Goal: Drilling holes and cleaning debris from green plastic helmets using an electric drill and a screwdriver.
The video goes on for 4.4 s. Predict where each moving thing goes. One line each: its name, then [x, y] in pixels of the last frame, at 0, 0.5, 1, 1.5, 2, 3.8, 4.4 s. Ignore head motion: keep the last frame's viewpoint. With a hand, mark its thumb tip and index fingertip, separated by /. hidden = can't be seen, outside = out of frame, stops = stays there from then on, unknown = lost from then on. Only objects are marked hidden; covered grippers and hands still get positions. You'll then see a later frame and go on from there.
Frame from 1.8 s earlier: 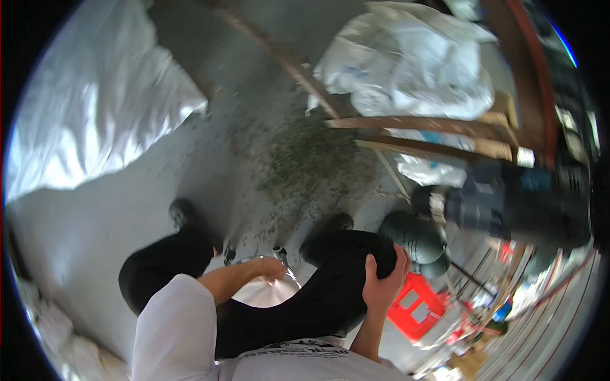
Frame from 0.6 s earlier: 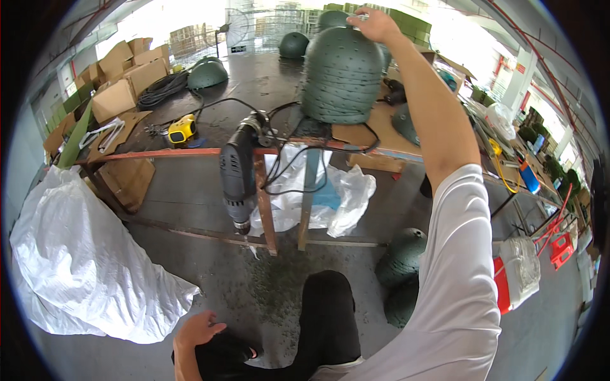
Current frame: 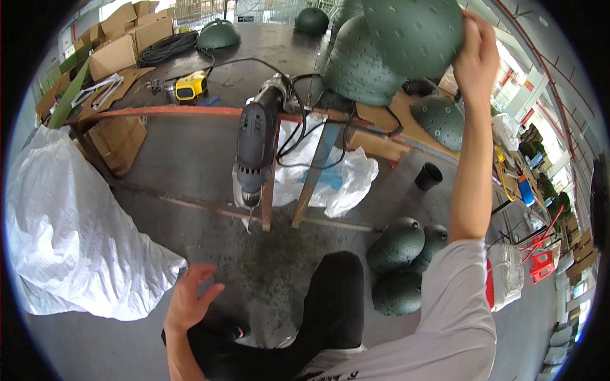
green perforated plastic helmet shell: [413, 32] [289, 234] [300, 260] [304, 279] [307, 276] stops
left hand: [221, 288]/[212, 270] [230, 251]/[254, 249] [247, 240]/[248, 242] [264, 171]/[249, 166] [265, 169]/[246, 168] [264, 165]/[249, 159] [256, 185]/[250, 170]
right hand: [470, 25]/[463, 14] [355, 251]/[355, 250] [315, 203]/[314, 229] [285, 261]/[301, 262] [289, 256]/[308, 257] [283, 256]/[301, 256] [284, 255]/[301, 255]

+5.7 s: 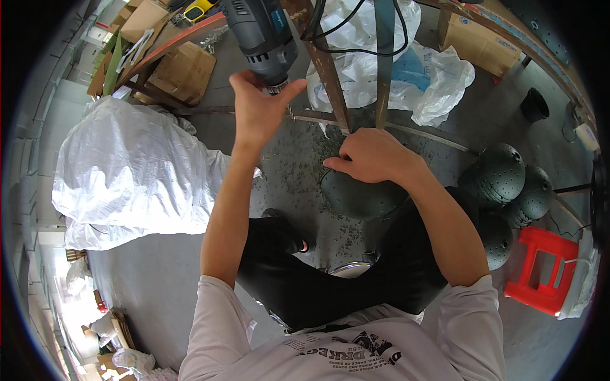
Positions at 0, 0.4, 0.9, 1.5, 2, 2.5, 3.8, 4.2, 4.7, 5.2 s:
green perforated plastic helmet shell: [363, 190] [362, 189] [361, 189] [347, 183] [354, 182] [358, 183] [361, 182] stops
left hand: [299, 82]/[261, 69] [291, 46]/[281, 41] [289, 47]/[278, 44] [256, 54]/[256, 52] [259, 56]/[265, 48] [281, 58]/[283, 55] [289, 86]/[284, 77] [299, 90]/[290, 76] [291, 95]/[285, 73] [291, 94]/[284, 74]
right hand: [332, 165]/[359, 167] [329, 163]/[354, 166] [328, 164]/[353, 166] [314, 157]/[333, 151] [318, 155]/[336, 152] [328, 151]/[351, 152] [334, 151]/[359, 153] stops

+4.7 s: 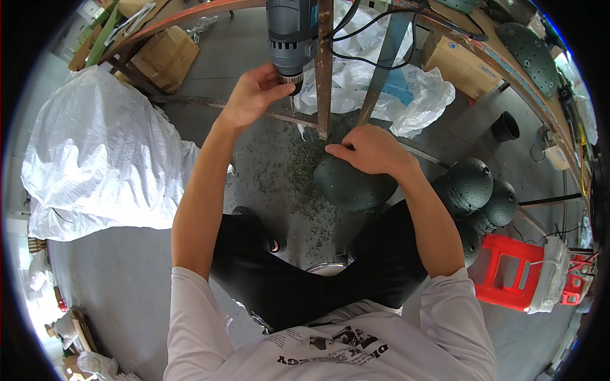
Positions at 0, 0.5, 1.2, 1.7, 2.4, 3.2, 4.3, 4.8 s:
left hand: [298, 89]/[292, 68] [300, 88]/[290, 68] [296, 83]/[282, 64] [299, 79]/[289, 66] [303, 86]/[287, 68] [289, 99]/[286, 101] [293, 101]/[293, 102] [295, 101]/[293, 101]

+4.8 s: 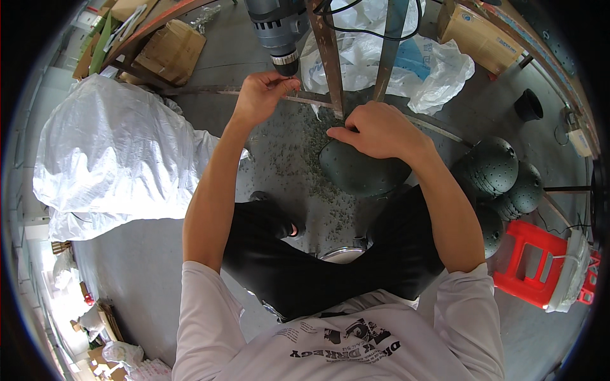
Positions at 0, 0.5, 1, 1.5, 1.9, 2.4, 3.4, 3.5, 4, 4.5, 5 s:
green perforated plastic helmet shell: [364, 167] [362, 164] [362, 164] [363, 166] [362, 165] [356, 175] [365, 157] [365, 150] [339, 131] [319, 130] [313, 144]
left hand: [296, 81]/[295, 82] [283, 14]/[278, 13] [297, 8]/[282, 9] [296, 8]/[281, 8] [289, 6]/[281, 8] outside outside [261, 25]/[240, 12] [292, 102]/[297, 87] [288, 129]/[293, 120] [289, 139]/[297, 129]
right hand: [333, 133]/[360, 138] [332, 132]/[358, 137] [331, 134]/[359, 140] [330, 133]/[357, 140] [328, 133]/[353, 137] [319, 144]/[344, 145] [334, 118]/[356, 124] [339, 110]/[359, 118] [350, 74]/[359, 103] [343, 89]/[358, 106] [329, 93]/[352, 112]

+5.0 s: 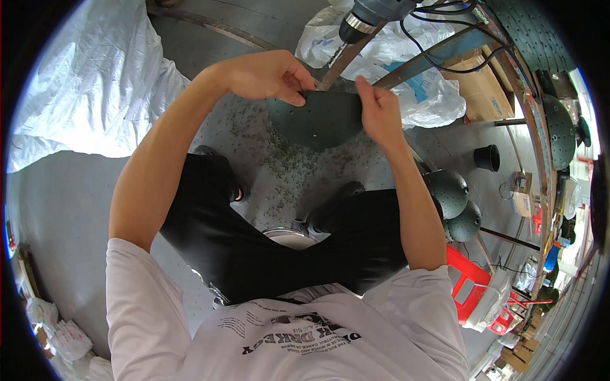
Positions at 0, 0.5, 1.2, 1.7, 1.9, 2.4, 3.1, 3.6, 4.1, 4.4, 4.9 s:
green perforated plastic helmet shell: [316, 118] [341, 117] [372, 117] [356, 147] [354, 161] [371, 129] [352, 131] [329, 131] [336, 151] [334, 168] [345, 235]
left hand: [299, 103]/[307, 96] [306, 104]/[309, 97] [364, 122]/[381, 104] [350, 135]/[356, 128] [352, 140]/[353, 134] [332, 104]/[341, 99] [344, 119]/[342, 106] [313, 112]/[309, 107] [298, 91]/[297, 88] [303, 98]/[291, 106] [313, 174]/[313, 175]
right hand: [359, 77]/[364, 103] [398, 72]/[400, 104] [399, 88]/[407, 115] [373, 104]/[389, 125] [366, 108]/[383, 130] [449, 84]/[403, 88] [377, 100]/[372, 102] [337, 118]/[343, 108] [329, 137]/[340, 129] [326, 156]/[340, 146] [335, 229]/[350, 213]

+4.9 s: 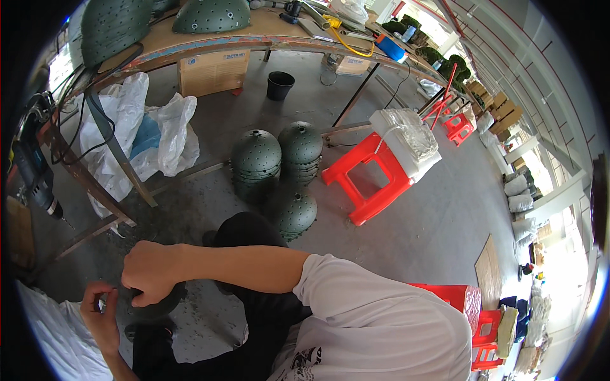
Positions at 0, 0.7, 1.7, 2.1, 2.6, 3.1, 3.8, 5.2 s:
green perforated plastic helmet shell: [158, 297] [197, 323] [196, 303] [165, 309] [121, 275] [91, 295] [83, 332] [85, 331]
screwdriver with blue and black handle: [295, 22] [295, 22] [295, 22] [281, 8] hidden hidden [143, 325] [143, 323]
left hand: [110, 291]/[110, 291] [174, 333]/[160, 320] [189, 334]/[184, 336] [163, 337]/[155, 336] [125, 295]/[115, 279] [102, 311]/[92, 302] [109, 344]/[103, 350] [111, 336]/[108, 346]
right hand: [142, 303]/[145, 283] [178, 329]/[178, 310] [200, 257]/[189, 235] [280, 14]/[286, 8] unknown

